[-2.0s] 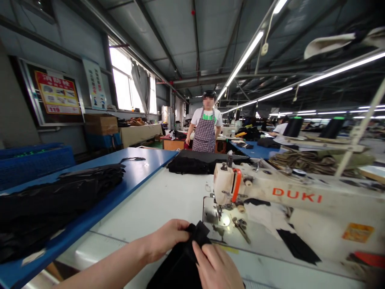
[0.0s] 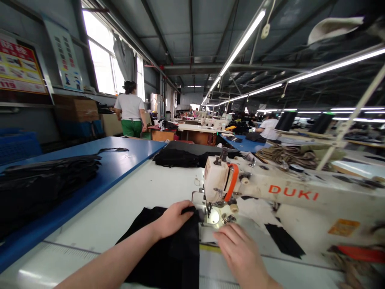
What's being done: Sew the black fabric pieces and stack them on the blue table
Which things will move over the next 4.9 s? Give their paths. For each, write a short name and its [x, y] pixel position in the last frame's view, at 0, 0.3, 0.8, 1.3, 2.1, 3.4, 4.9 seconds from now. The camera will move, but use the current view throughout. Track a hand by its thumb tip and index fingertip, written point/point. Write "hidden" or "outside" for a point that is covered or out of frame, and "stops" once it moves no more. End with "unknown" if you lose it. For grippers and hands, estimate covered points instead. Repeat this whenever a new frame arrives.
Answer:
black fabric panel: [165, 250] [163, 251] [168, 250] [173, 250] [175, 249] [173, 255] [178, 243]
small pale fabric label: [209, 234] [200, 230] [204, 232] [209, 233] [209, 230] hidden hidden
left hand: [191, 213]/[195, 213] [189, 211]/[193, 211] [193, 214]/[198, 215] [198, 221]/[204, 220] [199, 220]/[204, 218] [203, 224]/[207, 223] [203, 224]/[212, 220]
right hand: [220, 238]/[215, 241] [208, 236]/[200, 235] [216, 238]/[211, 244] [216, 240]/[209, 241] [216, 239]/[208, 239] [216, 234]/[210, 238] [219, 226]/[214, 227]

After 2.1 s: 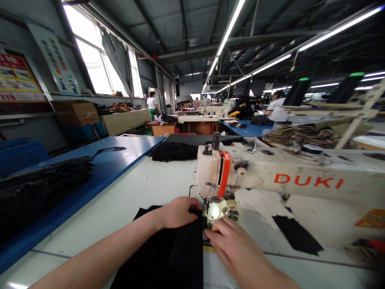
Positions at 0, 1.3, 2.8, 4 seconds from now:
black fabric panel: [167, 252] [164, 259] [171, 245] [174, 234]
left hand: [195, 217]/[201, 214] [199, 222]/[204, 221] [199, 222]/[209, 216] [200, 216]/[210, 211]
right hand: [214, 238]/[205, 239] [213, 233]/[207, 238] [217, 223]/[211, 224] [221, 225]/[214, 228]

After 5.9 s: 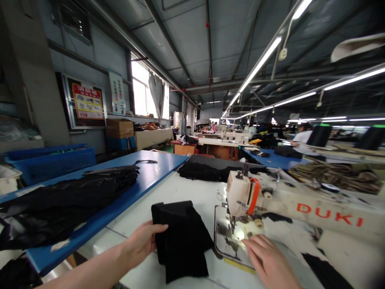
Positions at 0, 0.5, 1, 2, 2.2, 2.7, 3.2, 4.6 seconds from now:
black fabric panel: [182, 239] [191, 241] [189, 242] [180, 236] [182, 235] [183, 236] [191, 237] [197, 224]
left hand: [168, 226]/[169, 220] [180, 243]/[180, 237] [158, 225]/[158, 212] [194, 251]/[215, 227] [197, 252]/[214, 254] [197, 248]/[212, 253] [209, 276]/[220, 252] [209, 256]/[218, 238]

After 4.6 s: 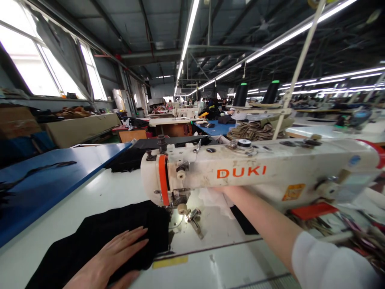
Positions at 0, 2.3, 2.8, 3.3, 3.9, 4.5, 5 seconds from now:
black fabric panel: [111, 239] [100, 247] [102, 246] [100, 246] [93, 253] [128, 233] [131, 226]
small black fabric tab: hidden hidden hidden hidden [153, 267] [195, 234] [164, 272]
left hand: [132, 271]/[145, 241] [131, 272]/[146, 242] [131, 272]/[145, 242] [130, 276]/[145, 245] [124, 287]/[144, 253] [159, 271]/[171, 237] [153, 246]/[162, 244]

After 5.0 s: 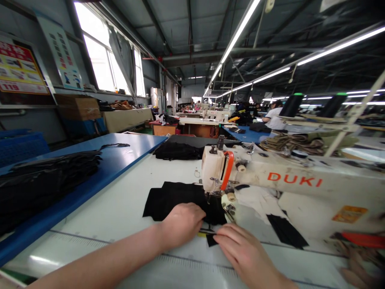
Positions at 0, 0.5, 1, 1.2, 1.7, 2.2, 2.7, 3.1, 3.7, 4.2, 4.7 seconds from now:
small black fabric tab: [212, 239] [206, 217] [206, 215] [206, 215] [207, 217] [211, 222] [211, 217] stops
left hand: [202, 219]/[206, 221] [200, 201]/[199, 207] [202, 206]/[205, 211] [202, 208]/[206, 212] [203, 212]/[208, 216] [203, 225]/[209, 221] [207, 216]/[206, 217] [208, 214]/[208, 215] [207, 213]/[207, 214] [206, 214]/[208, 214] [204, 220]/[210, 212]
right hand: [222, 243]/[213, 243] [217, 218]/[209, 220] [218, 224]/[208, 221] [218, 225]/[208, 221] [218, 225]/[209, 222] [231, 216]/[226, 217] [221, 220]/[211, 215] [221, 218]/[213, 217] [221, 217]/[212, 212] [221, 218]/[211, 210] [222, 219]/[209, 210]

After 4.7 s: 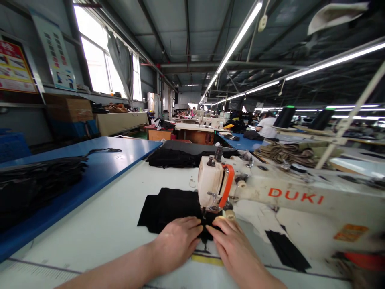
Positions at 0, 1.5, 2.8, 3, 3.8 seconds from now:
black fabric panel: [176, 210] [179, 210] [181, 207] [181, 205] [182, 203]
small black fabric tab: [205, 234] [206, 235] [205, 226] [205, 224] [205, 223]
left hand: [199, 240]/[206, 230] [199, 240]/[208, 229] [200, 233]/[207, 226] [200, 230]/[207, 223] [200, 228]/[206, 222]

